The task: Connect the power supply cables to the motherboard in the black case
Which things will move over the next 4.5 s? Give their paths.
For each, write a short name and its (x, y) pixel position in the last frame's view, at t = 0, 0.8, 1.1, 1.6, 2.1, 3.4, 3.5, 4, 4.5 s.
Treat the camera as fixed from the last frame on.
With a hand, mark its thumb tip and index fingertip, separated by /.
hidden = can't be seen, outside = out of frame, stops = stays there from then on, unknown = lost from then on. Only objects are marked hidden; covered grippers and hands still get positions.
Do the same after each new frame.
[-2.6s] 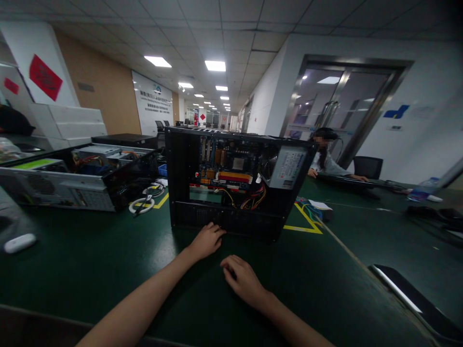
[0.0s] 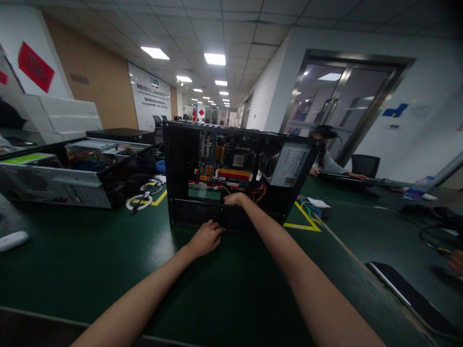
right hand: (225, 211)/(224, 213) (228, 195)/(231, 195) (234, 192)/(236, 192) (236, 190)/(237, 189) (236, 189)/(236, 189) (236, 188)/(236, 187) stops

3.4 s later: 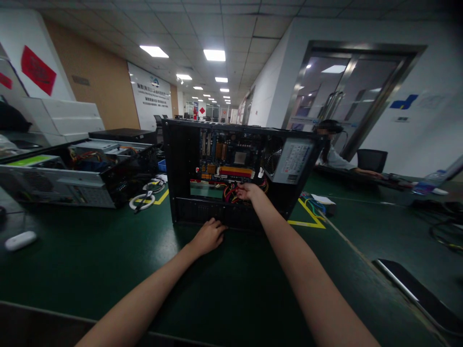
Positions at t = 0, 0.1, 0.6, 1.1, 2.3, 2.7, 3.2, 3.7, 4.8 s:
red, yellow and black power cable bundle: (232, 193) (233, 193) (232, 194) (232, 193) (233, 192) (232, 194) (235, 197) (241, 199) (241, 199)
right hand: (238, 186)/(238, 185) (238, 186)/(239, 185) (236, 185)/(238, 186) (237, 183)/(239, 187) (237, 185)/(238, 187) (235, 186)/(237, 188) (231, 197)/(234, 198) (239, 234)/(233, 231) (239, 246)/(231, 243)

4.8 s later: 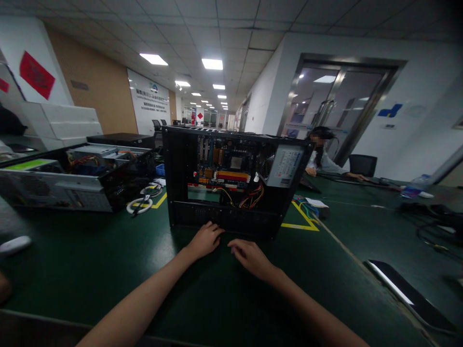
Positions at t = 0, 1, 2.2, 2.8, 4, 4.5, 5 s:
red, yellow and black power cable bundle: (238, 202) (231, 199) stops
right hand: (236, 248)/(227, 246) (223, 210)/(222, 209) (226, 201)/(227, 202) (235, 192)/(235, 192) stops

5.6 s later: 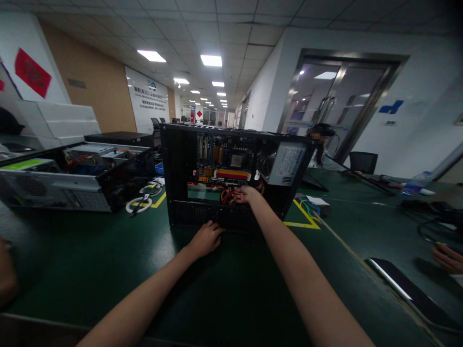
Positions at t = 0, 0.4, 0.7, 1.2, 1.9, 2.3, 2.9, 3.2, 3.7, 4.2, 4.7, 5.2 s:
red, yellow and black power cable bundle: (229, 196) (231, 198) (238, 201) (238, 201) (238, 201) (238, 201) (238, 201) (238, 201) (235, 197) stops
right hand: (236, 191)/(236, 189) (234, 192)/(233, 193) (243, 193)/(242, 191) (229, 259)/(224, 259) (227, 272)/(220, 269) (227, 273)/(220, 269) (231, 216)/(226, 218) (227, 193)/(225, 196) (225, 207)/(224, 206) (225, 214)/(226, 218) (225, 215)/(224, 217) (227, 214)/(220, 214)

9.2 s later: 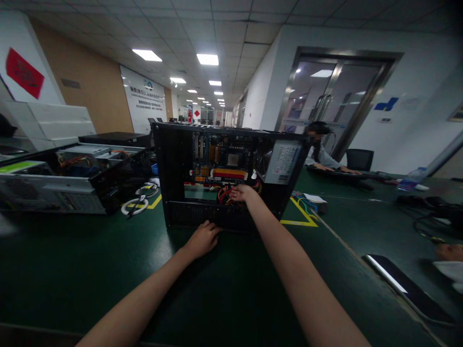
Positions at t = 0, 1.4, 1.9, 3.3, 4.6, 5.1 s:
red, yellow and black power cable bundle: (226, 196) (234, 201) (234, 201) (234, 201) (232, 197) (230, 198)
right hand: (232, 189)/(232, 187) (242, 191)/(239, 189) (238, 257)/(232, 256) (226, 197)/(224, 200) (223, 212)/(222, 215) (221, 205)/(222, 205)

